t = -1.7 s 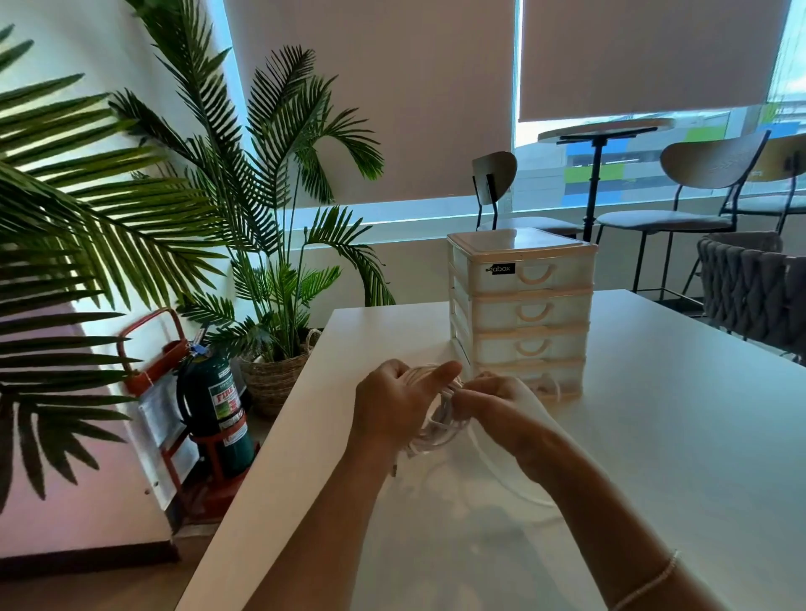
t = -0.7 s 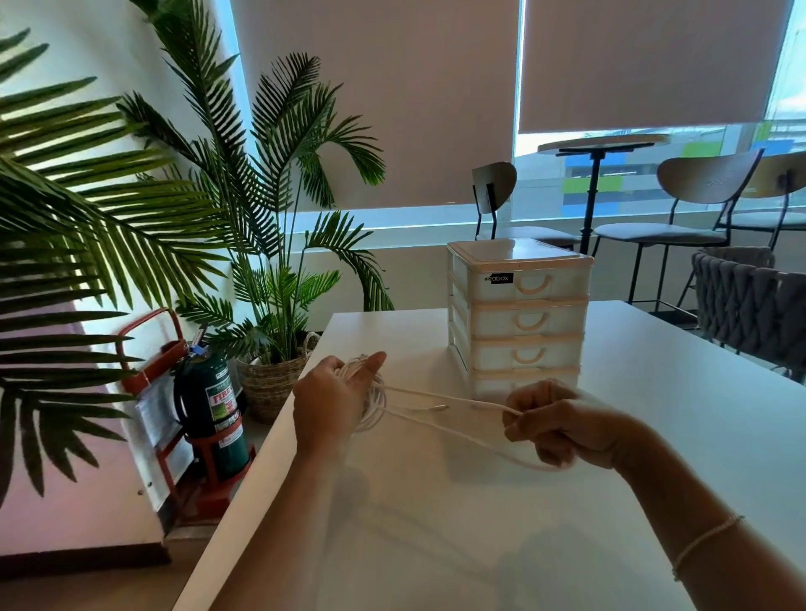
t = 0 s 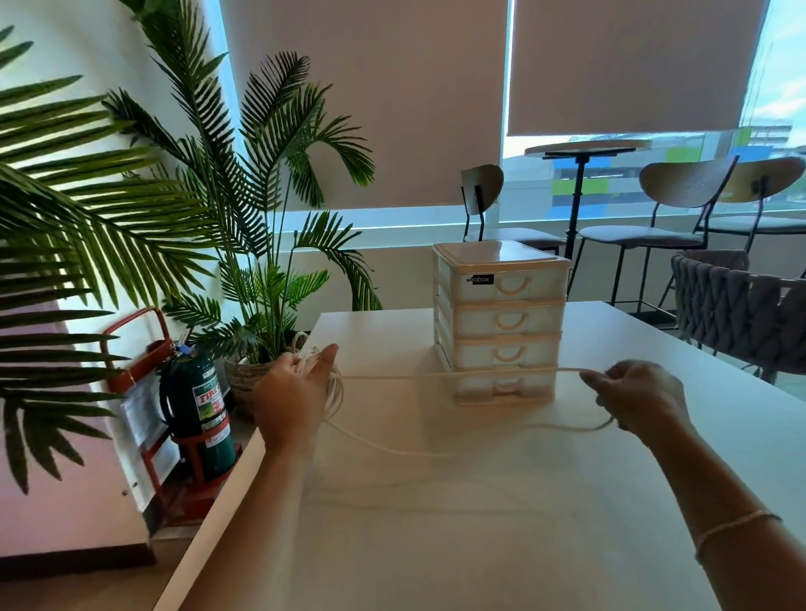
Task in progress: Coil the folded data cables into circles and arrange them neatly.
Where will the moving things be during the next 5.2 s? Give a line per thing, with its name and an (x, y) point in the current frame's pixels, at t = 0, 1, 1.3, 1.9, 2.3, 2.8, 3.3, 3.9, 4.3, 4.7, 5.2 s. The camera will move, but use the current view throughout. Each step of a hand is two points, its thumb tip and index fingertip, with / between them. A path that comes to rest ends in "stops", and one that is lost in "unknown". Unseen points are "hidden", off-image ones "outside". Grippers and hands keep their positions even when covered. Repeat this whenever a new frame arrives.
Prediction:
coiled bundle of white data cables: (327, 389) (368, 390) (455, 407) (455, 413) (448, 424) (448, 431) (440, 437) (453, 432) (447, 429) (447, 414) (425, 411)
left hand: (334, 343)/(301, 362) (387, 335)/(356, 371) (452, 345)/(441, 383) (436, 330)/(431, 355) (437, 345)/(435, 386) (438, 370)/(438, 390) (480, 437)/(446, 388) (465, 417)/(448, 390) (446, 398)/(444, 383) (436, 384)/(446, 365) (412, 377)/(413, 363)
right hand: (585, 369)/(598, 389) (710, 440)/(717, 395) (446, 426)/(473, 375) (472, 346)/(461, 352) (465, 354)/(458, 364) (449, 357)/(443, 375) (442, 362)/(438, 384) (453, 361)/(447, 379) (446, 363)/(443, 387) (445, 389)/(435, 401) (450, 399)/(444, 390)

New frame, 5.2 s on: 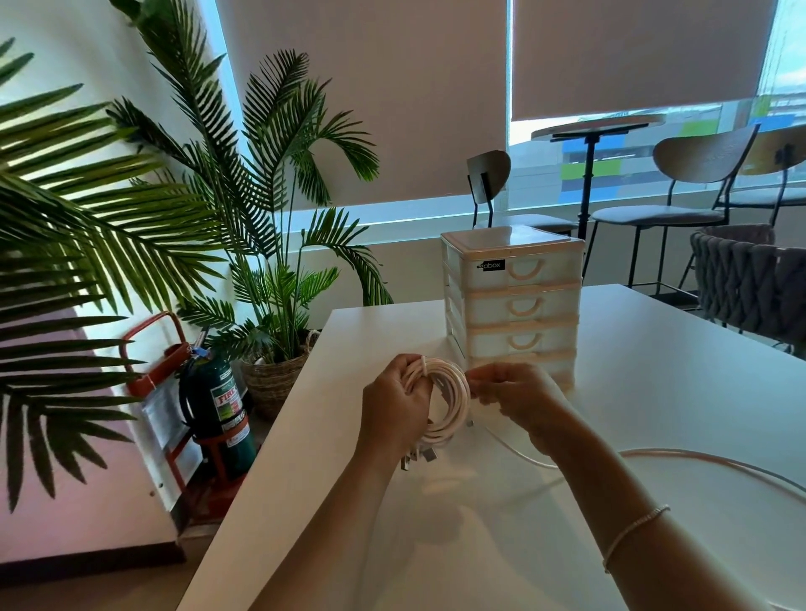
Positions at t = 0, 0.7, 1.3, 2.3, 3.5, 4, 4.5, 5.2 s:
coiled bundle of white data cables: (438, 402) (443, 403) (440, 397) (437, 401) (423, 391) (419, 389) (408, 389) (381, 385)
left hand: (424, 368)/(425, 354) (431, 371)/(440, 359) (427, 364)/(436, 352) (413, 368)/(418, 347) (413, 370)/(416, 354) (409, 376)/(423, 352) (384, 372)/(402, 349) (357, 370)/(371, 349)
right hand: (464, 389)/(457, 380) (466, 415)/(460, 407) (469, 410)/(448, 402) (451, 384)/(445, 380) (423, 407)/(420, 396) (420, 399)/(409, 398) (414, 412)/(434, 421) (484, 437)/(463, 444)

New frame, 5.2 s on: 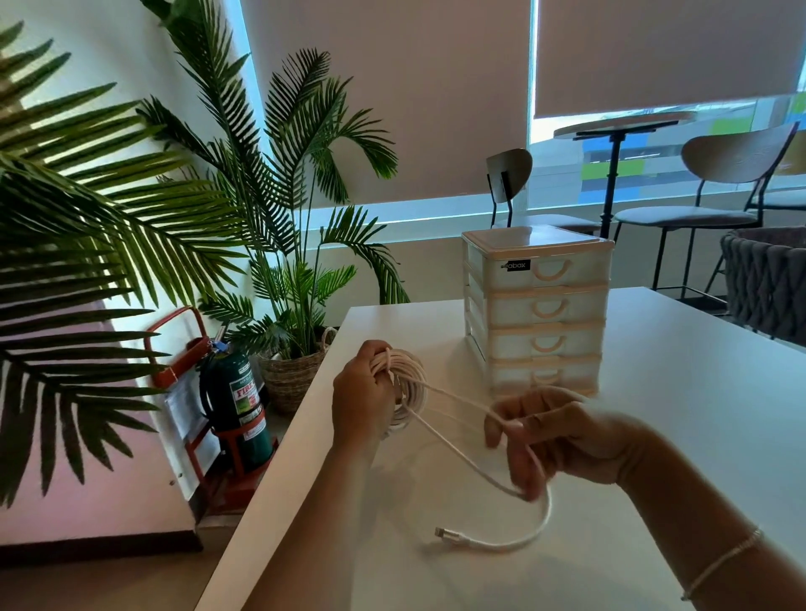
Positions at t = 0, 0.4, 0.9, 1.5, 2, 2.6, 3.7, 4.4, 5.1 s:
coiled bundle of white data cables: (403, 384) (406, 381) (424, 383) (427, 381) (420, 381) (380, 382) (462, 417) (475, 417) (442, 401)
left hand: (378, 368)/(392, 348) (380, 366)/(393, 344) (394, 363)/(405, 346) (405, 370)/(414, 347) (397, 366)/(403, 345) (350, 367)/(358, 346) (454, 393)/(469, 379) (477, 391)/(478, 378) (424, 368)/(428, 356)
right hand: (513, 441)/(488, 447) (521, 431)/(521, 448) (450, 416)/(447, 415) (418, 410)/(409, 409) (421, 418)/(427, 417) (573, 369)/(583, 376) (474, 334)/(475, 338) (470, 362)/(467, 379) (453, 375)/(457, 368)

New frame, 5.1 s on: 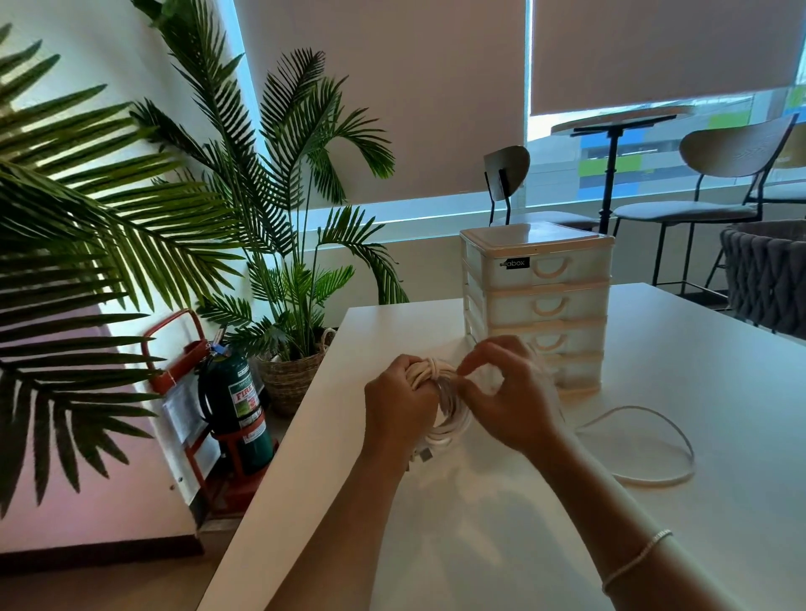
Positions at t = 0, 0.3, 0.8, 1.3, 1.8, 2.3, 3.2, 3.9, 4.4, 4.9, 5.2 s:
coiled bundle of white data cables: (442, 403) (438, 393) (441, 398) (427, 397) (427, 388) (398, 383) (395, 379) (375, 384) (400, 387) (415, 399) (454, 412)
left hand: (423, 369)/(427, 358) (419, 373)/(420, 360) (423, 383)/(435, 364) (399, 379)/(416, 359) (400, 370)/(411, 357) (372, 372)/(377, 351) (368, 368)/(370, 346) (349, 379)/(354, 354) (371, 374)/(380, 358) (382, 384)/(395, 367) (433, 388)/(447, 378)
right hand: (453, 377)/(457, 370) (435, 395)/(421, 389) (435, 405)/(438, 411) (440, 410)/(453, 426) (433, 425)/(439, 411) (463, 432)/(455, 438) (389, 432)/(409, 407) (595, 349)/(594, 353) (552, 348)/(582, 318) (424, 402)/(436, 412) (489, 334)/(485, 344)

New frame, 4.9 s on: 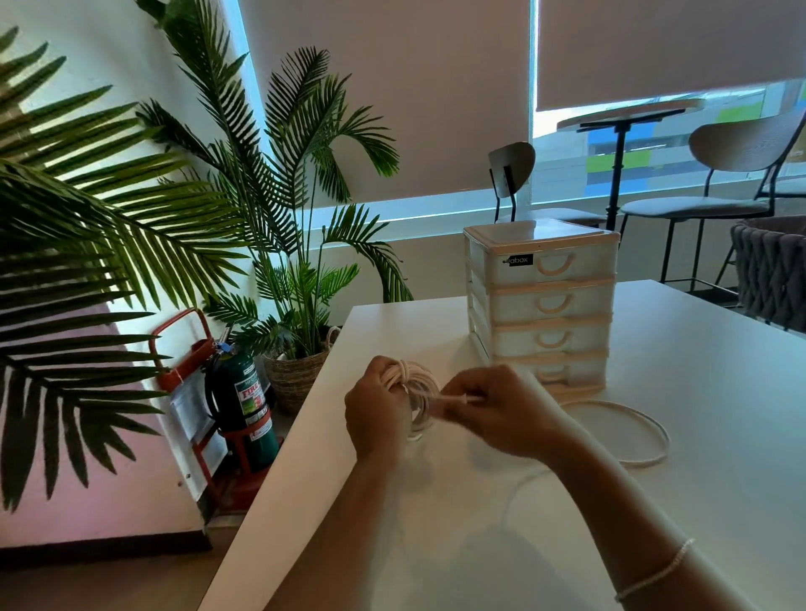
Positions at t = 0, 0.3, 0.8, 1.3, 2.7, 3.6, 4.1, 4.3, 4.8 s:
coiled bundle of white data cables: (417, 397) (455, 410) (487, 429) (486, 410) (443, 391) (403, 380) (403, 372) (386, 369) (376, 373)
left hand: (384, 382)/(397, 365) (435, 386)/(449, 376) (479, 407)/(497, 399) (468, 391)/(486, 369) (418, 380)/(437, 359) (374, 371)/(381, 355) (382, 366)/(388, 345) (361, 359)/(369, 343) (347, 365)/(350, 345)
right hand: (425, 400)/(437, 410) (490, 332)/(486, 342) (507, 336)/(503, 345) (496, 400)/(489, 415) (445, 403)/(442, 422) (426, 450)/(442, 458) (477, 429)/(511, 413) (480, 419)/(534, 354) (504, 374)/(495, 405)

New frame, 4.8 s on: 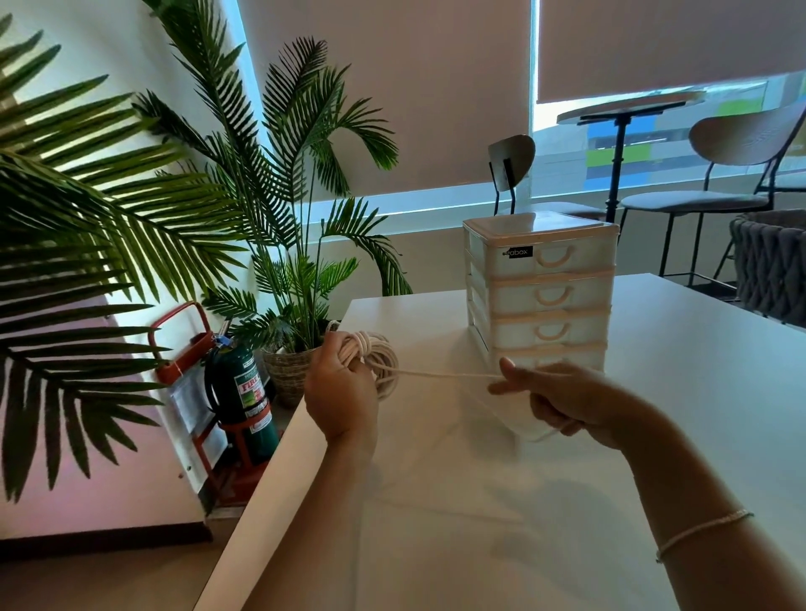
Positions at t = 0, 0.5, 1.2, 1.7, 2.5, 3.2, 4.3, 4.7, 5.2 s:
coiled bundle of white data cables: (375, 364) (390, 368) (395, 372) (458, 396) (463, 395) (413, 376) (477, 419) stops
left hand: (346, 357)/(349, 336) (358, 359)/(369, 339) (362, 354)/(374, 339) (440, 365)/(451, 366) (452, 368)/(467, 342) (382, 367)/(396, 344) (463, 394)/(490, 385) (469, 396)/(493, 371) (461, 403)/(498, 377)
right hand: (502, 364)/(493, 395) (490, 374)/(480, 377) (566, 375)/(587, 347) (454, 353)/(449, 339) (455, 359)/(448, 358) (420, 431)/(441, 442) (514, 329)/(500, 349) (502, 355)/(491, 378) (496, 404)/(498, 410)

